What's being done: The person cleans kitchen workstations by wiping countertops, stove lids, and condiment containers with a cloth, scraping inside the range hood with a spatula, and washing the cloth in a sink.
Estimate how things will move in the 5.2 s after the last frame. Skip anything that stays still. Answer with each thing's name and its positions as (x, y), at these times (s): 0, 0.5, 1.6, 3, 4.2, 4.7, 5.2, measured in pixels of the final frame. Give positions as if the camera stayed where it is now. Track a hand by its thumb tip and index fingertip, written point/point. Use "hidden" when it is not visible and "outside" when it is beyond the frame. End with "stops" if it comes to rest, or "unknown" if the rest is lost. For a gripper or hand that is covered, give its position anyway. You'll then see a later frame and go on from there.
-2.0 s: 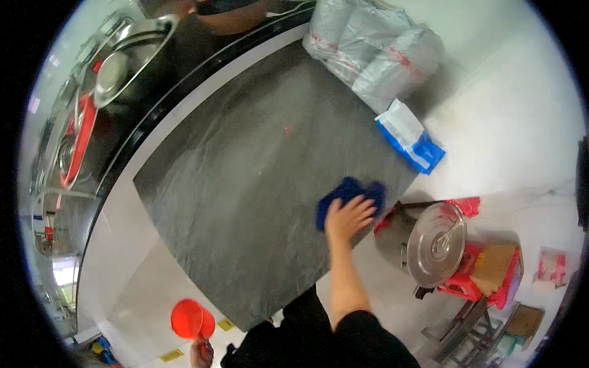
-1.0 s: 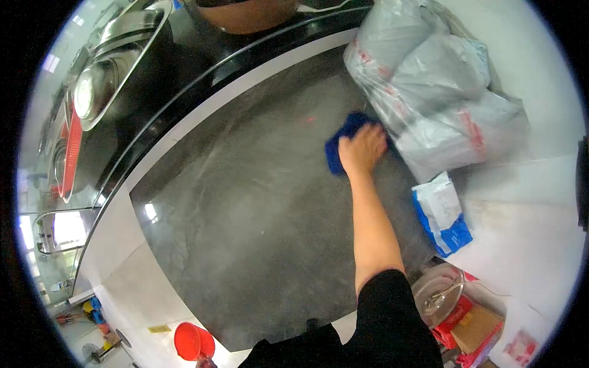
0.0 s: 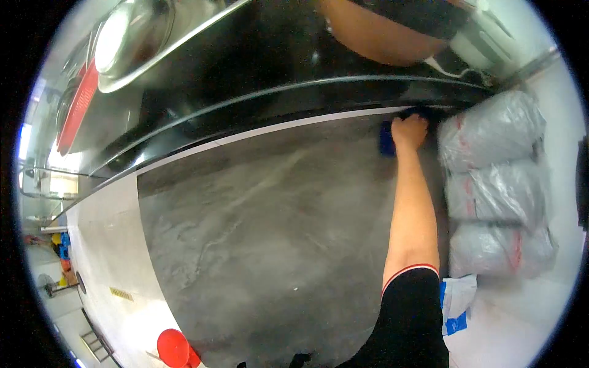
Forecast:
dark blue cloth: (396, 132) (263, 213) (275, 357) (123, 232) (128, 208) (371, 119) (145, 148)
red plastic water scoop: (177, 350) (173, 344) (161, 314) (129, 232) (131, 207) (127, 222) (128, 210)
left hand: outside (185, 366)/(185, 363) (156, 340)/(159, 327) (119, 266)/(126, 254) (113, 236)/(123, 226) (109, 236)/(119, 229) (106, 239)/(116, 232)
right hand: (393, 118)/(407, 120) (282, 213)/(267, 202) (268, 352)/(278, 354) (139, 243)/(130, 228) (141, 216)/(136, 200) (379, 97)/(397, 97) (118, 174)/(122, 162)

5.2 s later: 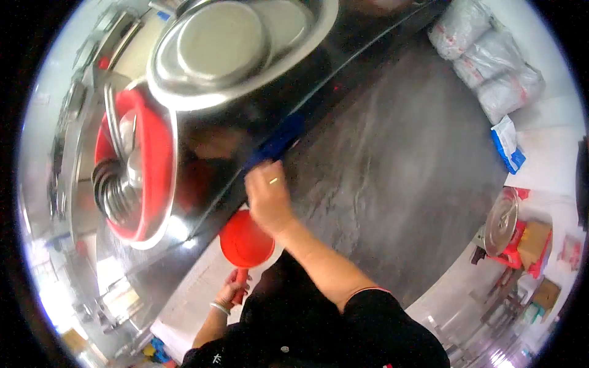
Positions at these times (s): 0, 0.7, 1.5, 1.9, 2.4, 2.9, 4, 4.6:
dark blue cloth: (277, 144) (218, 225) (152, 233) (132, 279) (157, 307) (150, 328) (129, 329) (133, 341)
red plastic water scoop: (247, 240) (207, 288) (182, 317) (182, 314) (179, 322) (173, 334) (154, 354) (147, 349)
left hand: (244, 283)/(246, 270) (224, 318)/(223, 306) (202, 337)/(201, 328) (202, 333)/(201, 324) (197, 337)/(197, 329) (185, 343)/(187, 338) (161, 361)/(162, 357) (155, 358)/(155, 354)
right hand: (255, 189)/(252, 176) (209, 238)/(207, 225) (146, 236)/(141, 222) (139, 278)/(133, 280) (164, 308)/(157, 310) (154, 327)/(148, 329) (129, 330)/(124, 326) (134, 342)/(131, 339)

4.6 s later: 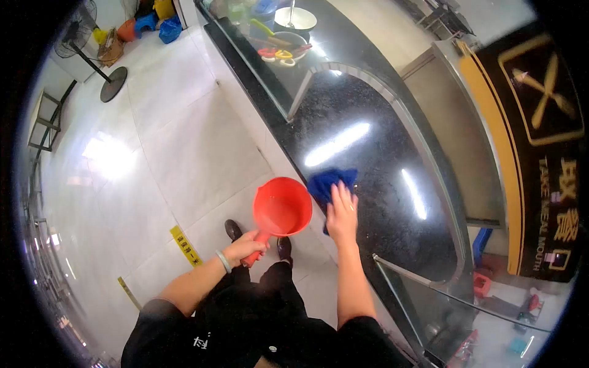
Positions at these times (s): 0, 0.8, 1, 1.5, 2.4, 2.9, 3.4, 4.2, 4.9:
dark blue cloth: (331, 184) (274, 129) (243, 85) (190, 20) outside outside outside (339, 11) (351, 27)
red plastic water scoop: (283, 208) (158, 172) (131, 157) (103, 83) outside outside outside outside (418, 47)
left hand: (266, 248)/(268, 238) (157, 218)/(161, 207) (133, 192)/(137, 185) (101, 100)/(104, 99) outside outside outside outside (412, 29)/(411, 36)
right hand: (336, 203)/(343, 186) (270, 144)/(266, 127) (238, 97)/(237, 81) (188, 28)/(185, 21) outside outside outside (351, 15)/(352, 18) (359, 39)/(347, 32)

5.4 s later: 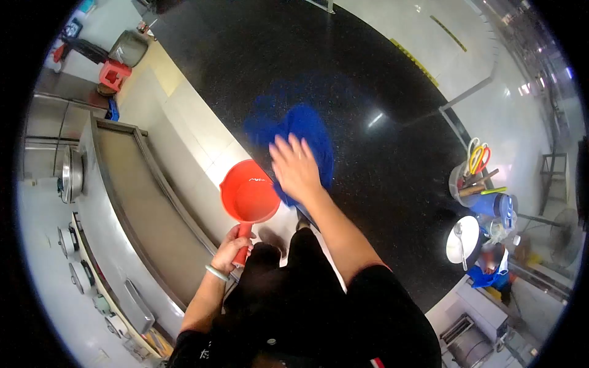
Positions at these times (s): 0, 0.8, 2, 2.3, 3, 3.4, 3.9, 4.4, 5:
dark blue cloth: (302, 143) (245, 83) (198, 58) (282, 81) (188, 42) outside (155, 17) (172, 14) (180, 10)
red plastic water scoop: (250, 192) (213, 134) (169, 76) (164, 71) (146, 51) (144, 42) (144, 34) (142, 35) (133, 33)
left hand: (249, 242)/(251, 228) (195, 169)/(204, 159) (154, 96)/(162, 94) (150, 90)/(158, 88) (131, 71)/(138, 68) (132, 57)/(138, 56) (133, 43)/(138, 44) (127, 47)/(133, 47) (121, 44)/(126, 44)
right hand: (282, 165)/(282, 146) (230, 93)/(232, 79) (193, 69)/(191, 62) (287, 67)/(296, 66) (186, 46)/(190, 38) outside (153, 22)/(152, 21) (175, 11)/(180, 9) (180, 8)/(185, 5)

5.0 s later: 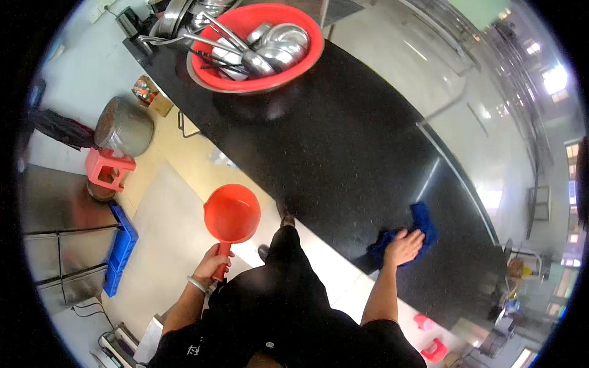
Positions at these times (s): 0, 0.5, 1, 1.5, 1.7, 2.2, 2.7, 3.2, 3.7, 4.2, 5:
dark blue cloth: (410, 236) (369, 80) (298, 127) (225, 123) (204, 105) (161, 56) (140, 33) (145, 48) (195, 79) (299, 158) (276, 345)
red plastic water scoop: (231, 214) (222, 179) (204, 166) (140, 168) (121, 166) (112, 139) (104, 108) (106, 100) (122, 115) (186, 148) (448, 290)
left hand: (228, 261)/(230, 248) (222, 215)/(223, 209) (203, 201)/(205, 194) (137, 199)/(143, 194) (120, 192)/(126, 189) (108, 153)/(114, 154) (100, 116)/(104, 118) (96, 120)/(102, 117) (103, 138)/(110, 132) (134, 179)/(154, 167) (407, 282)/(420, 280)
right hand: (405, 229)/(417, 229) (344, 73)/(350, 68) (307, 153)/(302, 133) (224, 119)/(226, 106) (200, 96)/(204, 87) (157, 51)/(160, 45) (132, 38)/(134, 37) (140, 61)/(141, 55) (180, 89)/(184, 81) (308, 174)/(310, 169) (286, 361)/(283, 352)

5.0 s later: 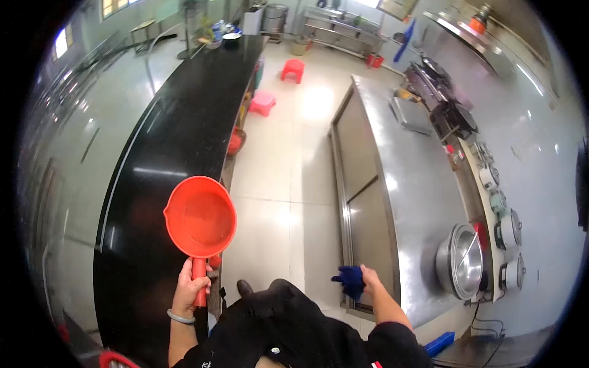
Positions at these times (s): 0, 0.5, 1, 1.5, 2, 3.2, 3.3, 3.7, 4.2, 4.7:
dark blue cloth: (350, 281) (363, 228) (397, 132) (398, 131) (384, 88) (364, 72) (366, 64) (368, 40) (368, 40) (366, 26)
red plastic water scoop: (200, 217) (279, 122) (293, 85) (318, 53) (330, 48) (348, 38) (348, 36) (345, 22) (345, 15) (348, 12)
left hand: (208, 279)/(204, 255) (273, 150)/(274, 146) (292, 97)/(291, 97) (313, 58)/(313, 59) (328, 49)/(327, 51) (344, 38)/(344, 40) (346, 36)/(345, 38) (345, 24)/(343, 26) (345, 17)/(344, 18) (348, 13)/(347, 14)
right hand: (361, 263)/(354, 269) (373, 217)/(369, 220) (405, 134)/(408, 139) (395, 130)/(401, 134) (378, 86)/(383, 88) (366, 72)/(367, 74) (370, 63)/(370, 65) (371, 39)/(369, 39) (372, 40)/(369, 39) (367, 24)/(367, 25)

